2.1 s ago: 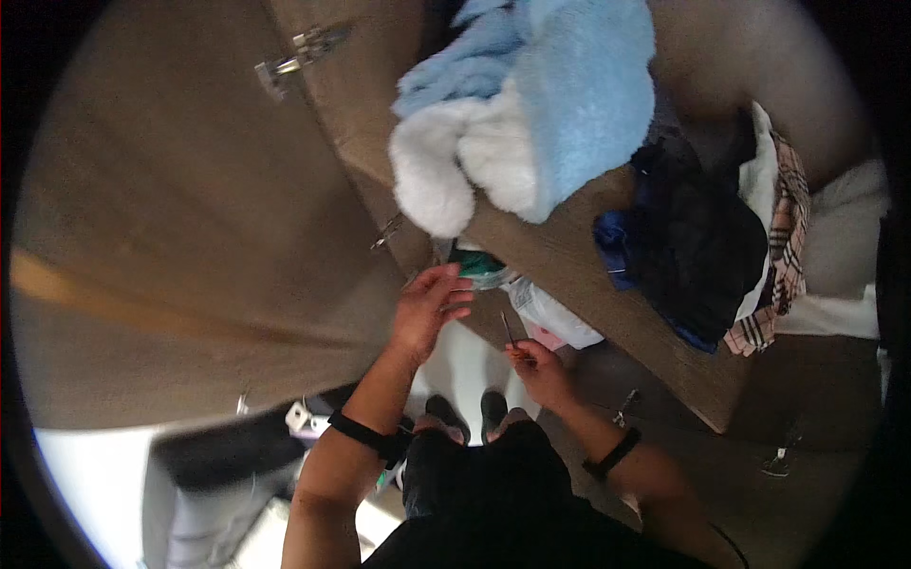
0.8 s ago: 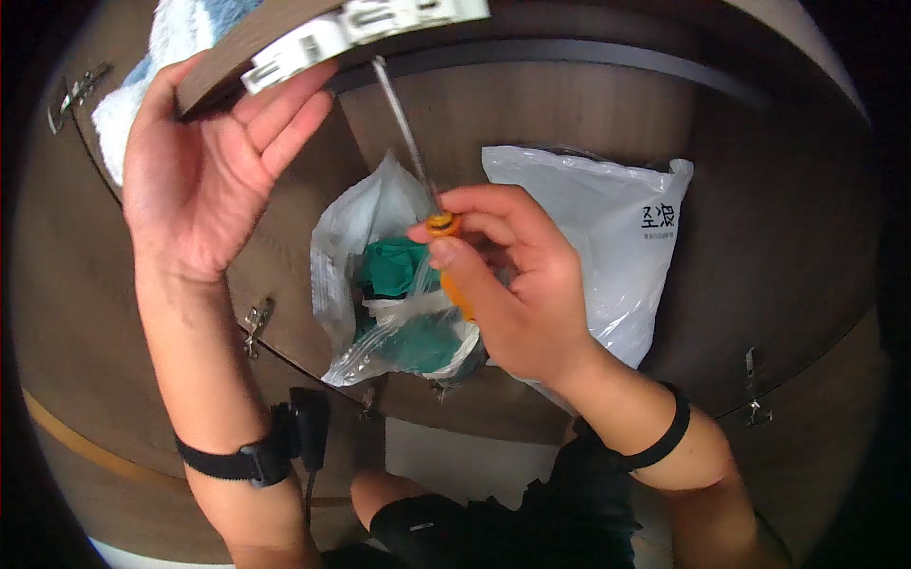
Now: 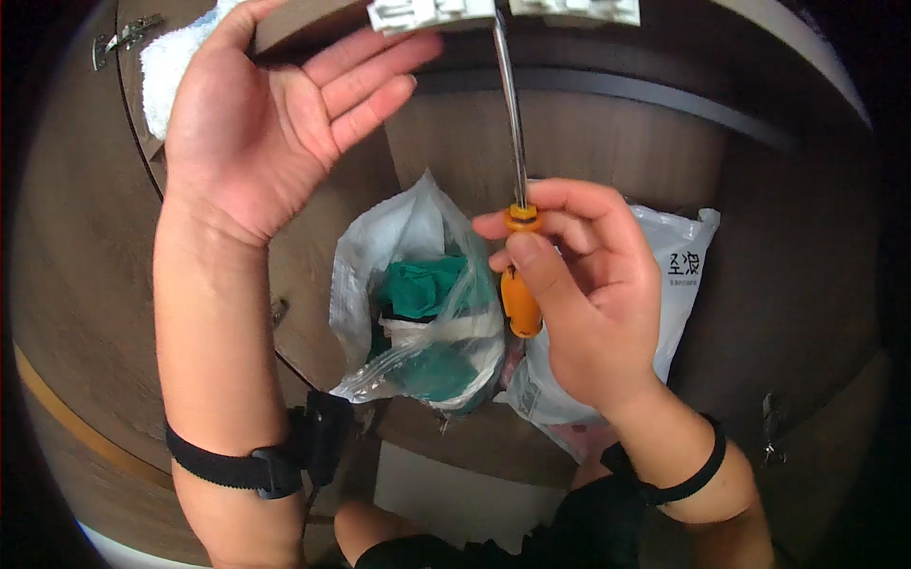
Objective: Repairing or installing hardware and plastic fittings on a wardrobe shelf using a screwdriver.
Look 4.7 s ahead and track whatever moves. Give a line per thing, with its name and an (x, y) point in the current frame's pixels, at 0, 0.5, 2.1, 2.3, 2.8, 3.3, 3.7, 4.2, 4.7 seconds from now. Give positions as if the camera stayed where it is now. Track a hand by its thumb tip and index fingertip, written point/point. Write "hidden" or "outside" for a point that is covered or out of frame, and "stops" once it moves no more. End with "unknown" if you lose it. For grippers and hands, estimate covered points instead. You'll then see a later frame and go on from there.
orange-handled screwdriver: (522, 211) (527, 210) (532, 226) (528, 235) (524, 247) (527, 256) (515, 255) (515, 245) (517, 256)
left hand: (285, 2)/(386, 4) (290, 7)/(389, 8) (301, 14)/(402, 37) (299, 22)/(398, 45) (528, 208)/(526, 202) (538, 223)/(529, 209) (542, 258)/(510, 227) (547, 269)/(505, 226) (552, 271)/(514, 254)
right hand: (519, 246)/(529, 193) (525, 244)/(532, 192) (545, 254)/(526, 215) (549, 261)/(521, 226) (546, 246)/(536, 216) (516, 317)/(502, 313) (522, 301)/(509, 285) (537, 314)/(501, 286) (551, 292)/(518, 313)

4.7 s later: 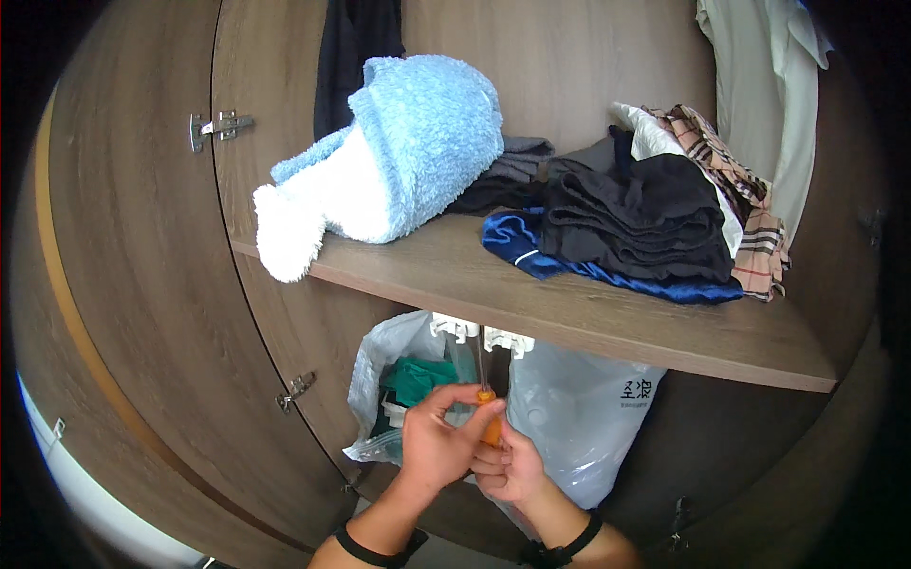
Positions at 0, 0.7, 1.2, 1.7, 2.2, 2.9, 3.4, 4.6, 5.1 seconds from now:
right hand: (506, 413)/(482, 424) (486, 417)/(470, 412) (503, 412)/(474, 426) (502, 415)/(481, 414) (501, 420)/(479, 400) (516, 426)/(487, 421) (512, 412)/(479, 420) (497, 418)/(472, 412) (500, 418)/(474, 417)

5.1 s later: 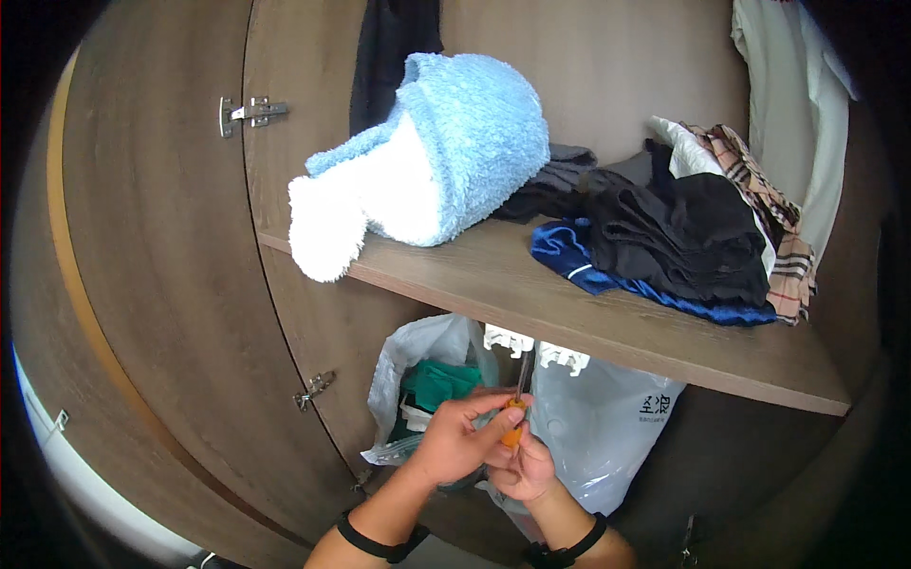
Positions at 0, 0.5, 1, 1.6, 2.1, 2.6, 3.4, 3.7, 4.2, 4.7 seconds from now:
orange-handled screwdriver: (517, 401) (517, 408) (521, 404) (527, 408) (525, 403) (526, 410) (529, 406) (525, 410) (516, 449) (507, 460)
left hand: (522, 423)/(526, 408) (530, 434)/(529, 414) (528, 421)/(530, 390) (499, 337)/(517, 323) (536, 354)/(533, 348) (536, 354)/(541, 354) (535, 376)/(531, 381) (529, 368)/(528, 351) (485, 377)/(489, 365) (476, 272)/(471, 269)
right hand: (529, 431)/(503, 429) (529, 432)/(505, 431) (534, 422)/(514, 427) (539, 442)/(512, 429) (531, 428)/(510, 420) (530, 427)/(509, 421) (525, 420)/(522, 407) (523, 424)/(521, 412) (509, 463)/(512, 452) (505, 474)/(509, 463)

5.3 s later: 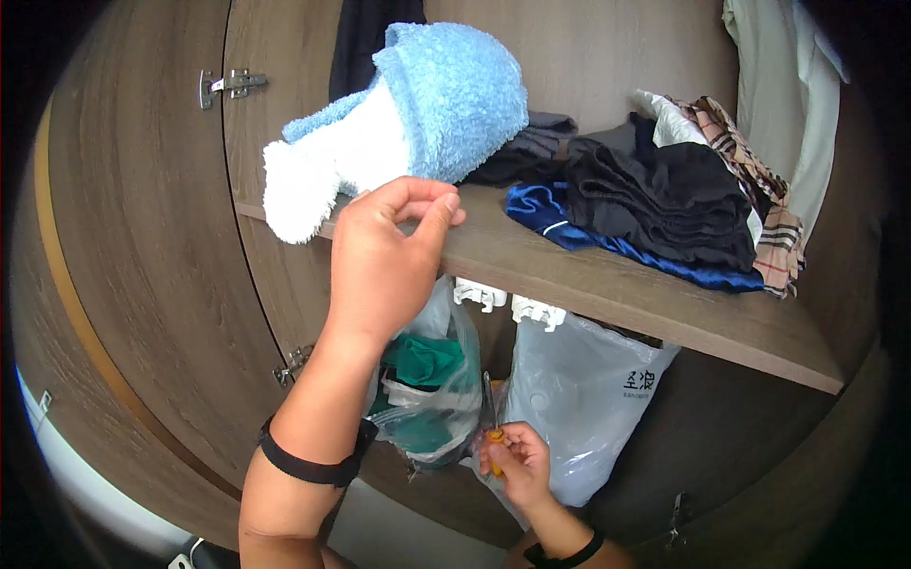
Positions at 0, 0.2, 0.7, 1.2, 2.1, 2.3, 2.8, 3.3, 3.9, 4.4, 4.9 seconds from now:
orange-handled screwdriver: (495, 431) (494, 432) (491, 423) (515, 392) (509, 321) (509, 315) (495, 351) (492, 350) (490, 352) (491, 351) (471, 349)
white plastic door catch: (480, 294) (480, 294) (480, 294) (480, 294) (480, 294) (480, 294) (480, 294) (462, 283) (448, 276) stops
left hand: (447, 202)/(448, 203) (449, 209)/(441, 214) (433, 204)/(427, 198) (459, 336)/(465, 311) (496, 304)/(501, 279) (498, 302)/(503, 276) (480, 406)/(461, 378) (473, 398)/(478, 371) (486, 405)/(476, 384) (443, 299)/(433, 266) (459, 284)/(458, 262)
right hand: (491, 448)/(494, 437) (491, 449)/(494, 436) (487, 438)/(488, 429) (511, 409)/(504, 392) (503, 375)/(502, 347) (507, 371)/(504, 341) (485, 366)/(485, 356) (485, 362)/(462, 347) (481, 362)/(467, 354) (493, 364)/(469, 355) (488, 351)/(448, 353)

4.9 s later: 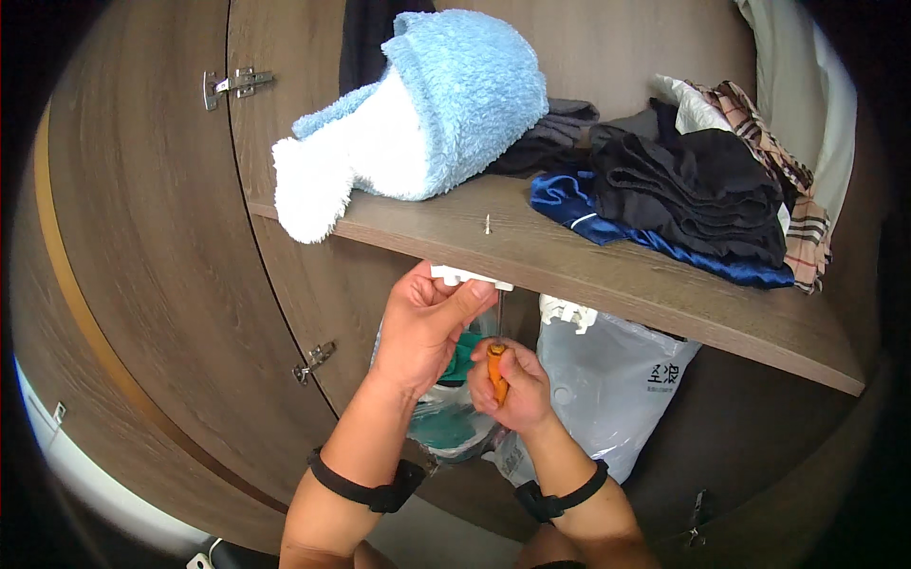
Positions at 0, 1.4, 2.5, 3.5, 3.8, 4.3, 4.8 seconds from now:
right hand: (514, 349)/(473, 351) (513, 339)/(483, 355) (503, 346)/(483, 350) (496, 345)/(486, 348) (490, 349)/(479, 352) (500, 343)/(480, 343) (510, 342)/(497, 349)

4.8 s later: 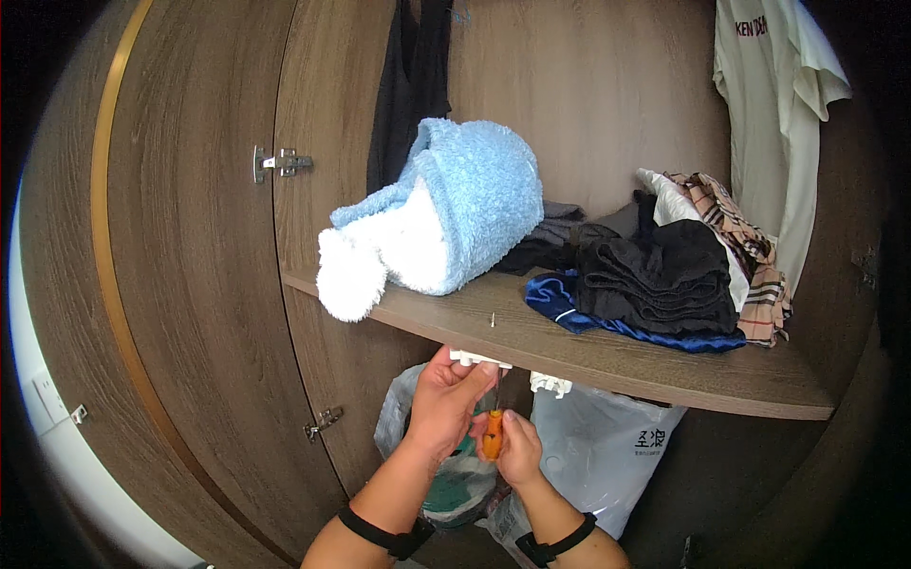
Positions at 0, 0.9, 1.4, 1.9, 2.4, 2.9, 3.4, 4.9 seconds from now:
orange-handled screwdriver: (495, 414) outside outside outside outside outside outside outside
white plastic door catch: (480, 360) (475, 381) (451, 474) (462, 503) (483, 501) (476, 509) (467, 525) (449, 548)
left hand: (487, 364)/(483, 344) (480, 394)/(476, 368) (451, 490)/(445, 466) (451, 499)/(448, 491) (469, 495)/(467, 487) (462, 507)/(460, 499) (452, 522)/(451, 515) outside
right hand: (504, 410)/(493, 417) (509, 442)/(494, 436) (453, 486)/(449, 464) (470, 519)/(459, 485) (479, 524)/(480, 476) (474, 535)/(476, 480) (466, 552)/(464, 500) (453, 564)/(439, 537)

